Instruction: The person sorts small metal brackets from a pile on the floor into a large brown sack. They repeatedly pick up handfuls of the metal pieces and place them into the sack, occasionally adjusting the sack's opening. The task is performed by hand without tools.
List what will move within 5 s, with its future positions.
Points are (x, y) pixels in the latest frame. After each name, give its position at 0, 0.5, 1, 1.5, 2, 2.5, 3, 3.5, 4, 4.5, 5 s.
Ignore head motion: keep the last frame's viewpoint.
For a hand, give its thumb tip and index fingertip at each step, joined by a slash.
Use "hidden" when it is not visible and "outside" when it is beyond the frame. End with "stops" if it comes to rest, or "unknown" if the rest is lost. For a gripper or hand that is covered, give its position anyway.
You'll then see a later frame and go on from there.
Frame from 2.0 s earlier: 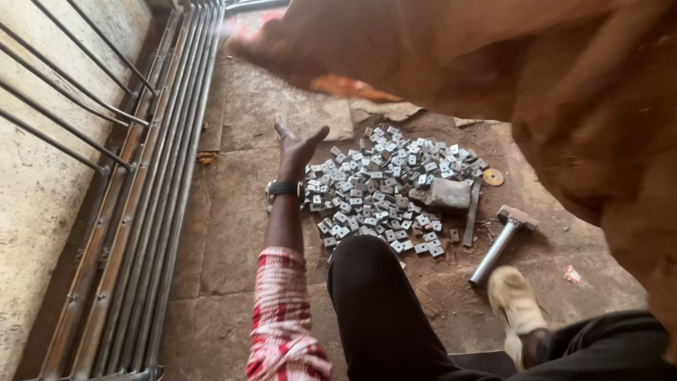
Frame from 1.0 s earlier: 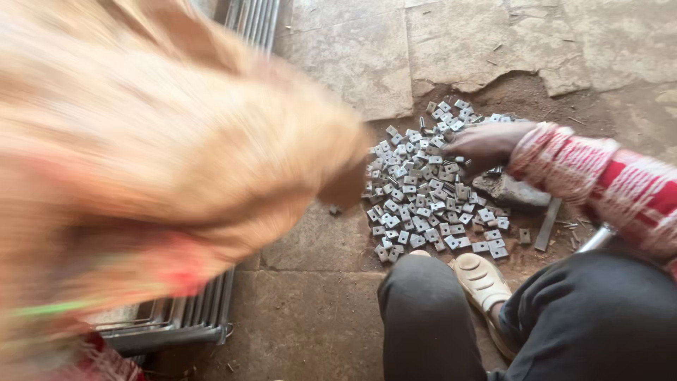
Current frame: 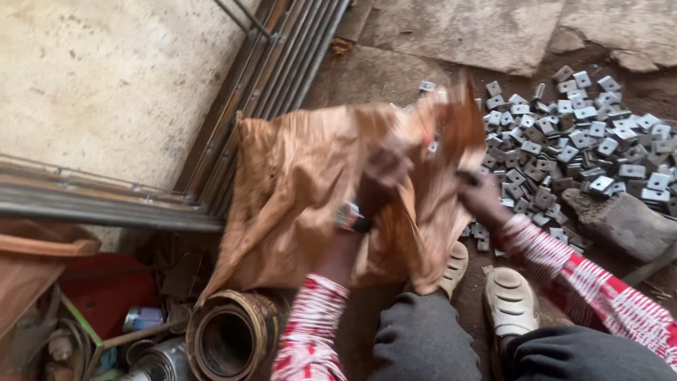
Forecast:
large brown woven sack: (344, 190) (325, 211) (319, 202) (332, 189) (380, 200) (402, 215) (425, 205) (412, 217) (420, 209) (412, 213) (412, 208)
small metal bracket: hidden hidden (534, 267) (517, 269) (546, 271) (555, 278) (506, 305) hidden hidden hidden hidden
small metal bracket: hidden hidden hidden hidden hidden hidden (560, 293) (560, 293) (552, 305) (566, 289) hidden
left hand: (403, 171)/(410, 166) (373, 210)/(376, 200) (365, 242)/(373, 227) (385, 235)/(394, 213) (443, 253)/(463, 232) (490, 298)/(516, 284) (488, 263)/(498, 240) (462, 278)/(471, 253) (431, 262)/(440, 233) (422, 263)/(429, 234) (420, 257)/(424, 229)
right hand: (463, 192)/(453, 174) (441, 234)/(440, 210) (526, 263)/(534, 253) (515, 282)/(518, 261) (542, 274)/(547, 261) (554, 279)/(561, 273) (490, 315)/(499, 299) (519, 319)/(532, 312) (542, 315)/(560, 303) (549, 291)/(550, 290) (503, 318)/(523, 319)

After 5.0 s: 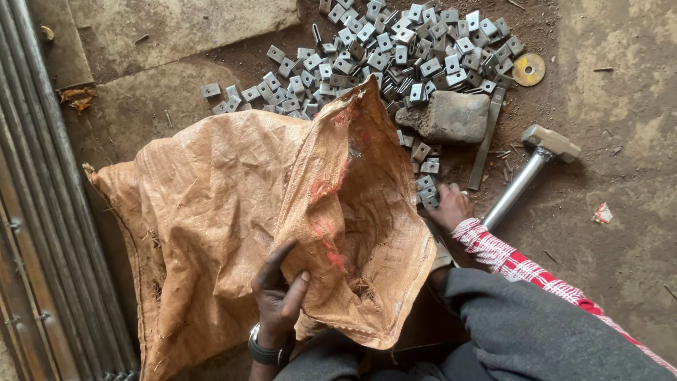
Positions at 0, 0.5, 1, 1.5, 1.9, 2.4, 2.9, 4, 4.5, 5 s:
small metal bracket: hidden (437, 208) (447, 192) (371, 209) hidden hidden hidden hidden hidden hidden
small metal bracket: hidden hidden (419, 191) (419, 193) (418, 194) (450, 186) hidden hidden hidden hidden
small metal bracket: (429, 166) (429, 166) (429, 166) (429, 166) (429, 166) (429, 166) (429, 166) (419, 168) (446, 174) (441, 181)
left hand: (303, 276)/(290, 242) (307, 276)/(295, 243) (298, 263)/(286, 229) (339, 266)/(339, 229) (309, 277)/(298, 241) (315, 277)/(309, 238) (287, 277)/(271, 241) (337, 282)/(336, 239) (330, 280)/(328, 240) (304, 283)/(290, 239)
right hand: (426, 207)/(443, 197) (438, 205)/(439, 200) (448, 198)/(447, 190) (420, 204)/(413, 198) (415, 196)/(433, 197) (445, 177)/(443, 176) (418, 187)/(412, 173) (423, 174)/(425, 168) (453, 172)/(444, 160) (434, 187)/(436, 171)

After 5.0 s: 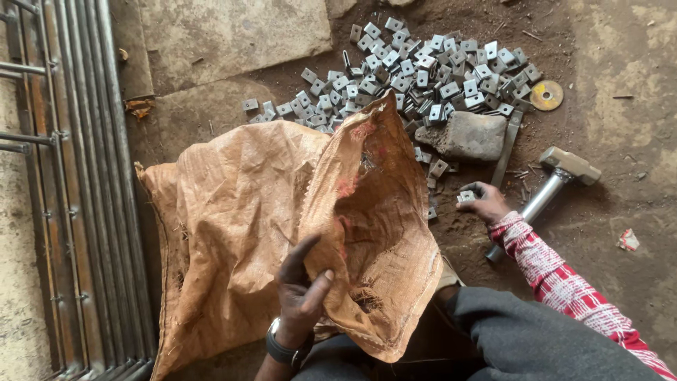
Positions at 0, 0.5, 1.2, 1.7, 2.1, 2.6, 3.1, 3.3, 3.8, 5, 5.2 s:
large brown woven sack: (291, 233) (273, 236) outside outside outside (262, 40) (248, 35) (266, 29) (255, 23) (264, 26) (249, 22)
small metal bracket: (467, 198) (471, 188) (490, 186) (498, 171) (492, 179) hidden hidden hidden hidden hidden hidden
left hand: (325, 276)/(316, 234) (238, 220)/(216, 177) (342, 210)/(353, 160) (279, 50)/outside (310, 47)/outside (292, 126)/(278, 63) (326, 122)/(316, 80) (322, 120)/(312, 83) (293, 123)/(269, 85) (279, 132)/(240, 63) (267, 139)/(235, 78)
right hand: (459, 205)/(462, 189) (465, 191)/(467, 179) (483, 180)/(475, 173) (494, 170)/(484, 156) (492, 171)/(485, 159) (467, 178)/(462, 155) (456, 200)/(456, 178) (464, 195)/(465, 186) (395, 85)/(387, 57) (450, 51)/(451, 27) (481, 71)/(489, 50)

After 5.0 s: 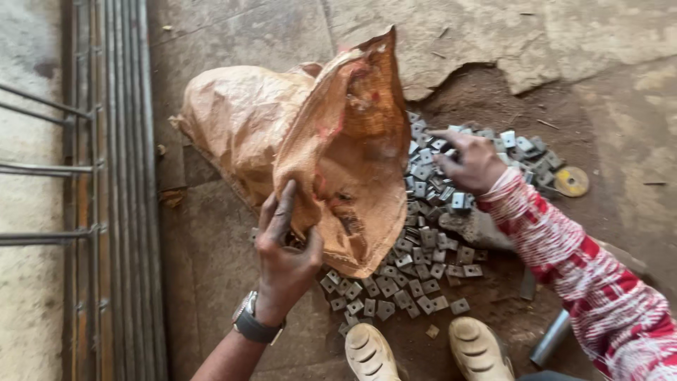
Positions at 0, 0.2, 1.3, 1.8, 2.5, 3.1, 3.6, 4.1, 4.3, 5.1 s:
large brown woven sack: (301, 148) (290, 145) (304, 148) (290, 146) (300, 148) (284, 147) (286, 159) (295, 138) stops
handful of metal brackets: hidden hidden hidden hidden hidden hidden hidden (506, 164) (515, 194) (453, 236)
left hand: (312, 225)/(287, 175) (300, 231)/(280, 185) (310, 234)/(297, 193) (294, 237)/(277, 196) (308, 235)/(292, 192) (285, 245)/(269, 202) (274, 254)/(256, 220) (435, 287)/(450, 266) (479, 226)/(481, 217) (445, 224)/(458, 209)
right hand: (443, 156)/(441, 138) (471, 168)/(474, 152) (427, 170)/(424, 153) (507, 191)/(500, 175) (425, 160)/(415, 159) (474, 189)/(483, 170) (509, 165)/(509, 160) (493, 174)/(500, 169) (512, 188)/(510, 186) (504, 185)/(514, 173)

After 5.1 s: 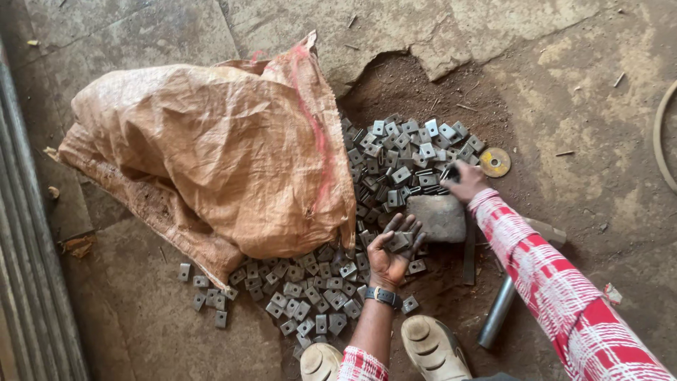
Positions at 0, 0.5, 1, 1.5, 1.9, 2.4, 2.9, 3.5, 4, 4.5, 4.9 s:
handful of metal brackets: (398, 241) (400, 234) (401, 234) (407, 234) (413, 222) (412, 225) (410, 231) (416, 225) stops
small metal bracket: hidden hidden hidden hidden (440, 169) (451, 182) hidden hidden hidden hidden hidden
small metal bracket: hidden hidden hidden hidden hidden hidden hidden (467, 161) (467, 161) (463, 161) (451, 187)
left hand: (389, 230)/(400, 213) (383, 214)/(400, 208) (385, 214)/(403, 204) (392, 217)/(408, 208) (394, 211)/(412, 198) (391, 210)/(412, 198) (391, 215)/(408, 209) (395, 208)/(412, 203) (391, 208)/(411, 200) (393, 212)/(412, 208) (392, 210)/(411, 201)
right hand: (443, 182)/(450, 168) (444, 187)/(438, 178) (447, 186)/(442, 182) (453, 173)/(456, 163) (451, 179)/(453, 171) (450, 187)/(454, 178) (475, 164)/(463, 155) (456, 171)/(469, 157) (443, 197)/(445, 196) (462, 176)/(469, 159) (447, 188)/(451, 185)

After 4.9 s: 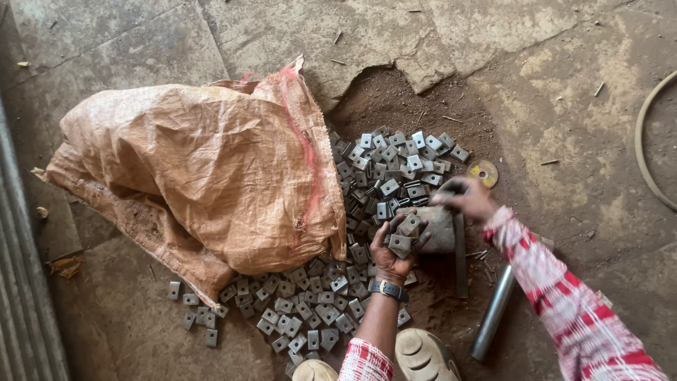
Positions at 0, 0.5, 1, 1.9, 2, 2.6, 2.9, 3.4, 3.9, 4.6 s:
handful of metal brackets: (404, 236) (398, 241) (396, 244) (382, 258) (383, 258) (384, 266) (382, 266) (382, 267) (381, 265) (376, 267)
small bunch of metal brackets: hidden (458, 156) (459, 153) (461, 148) (468, 149) (423, 136) (450, 136) (432, 143) (460, 146) (423, 155)
left hand: (383, 222)/(401, 213) (378, 226)/(397, 216) (375, 231)/(393, 222) (361, 245)/(379, 236) (362, 245)/(379, 235) (364, 254)/(382, 244) (363, 254)/(381, 244) (361, 255)/(379, 245) (360, 254)/(377, 243) (355, 256)/(373, 244)
right hand: (436, 199)/(440, 196) (456, 172)/(460, 163) (458, 162)/(461, 151) (453, 160)/(465, 152) (461, 152)/(467, 152) (416, 142)/(428, 141) (450, 125)/(443, 122) (425, 146)/(436, 145) (459, 135)/(453, 130) (420, 176)/(417, 160)

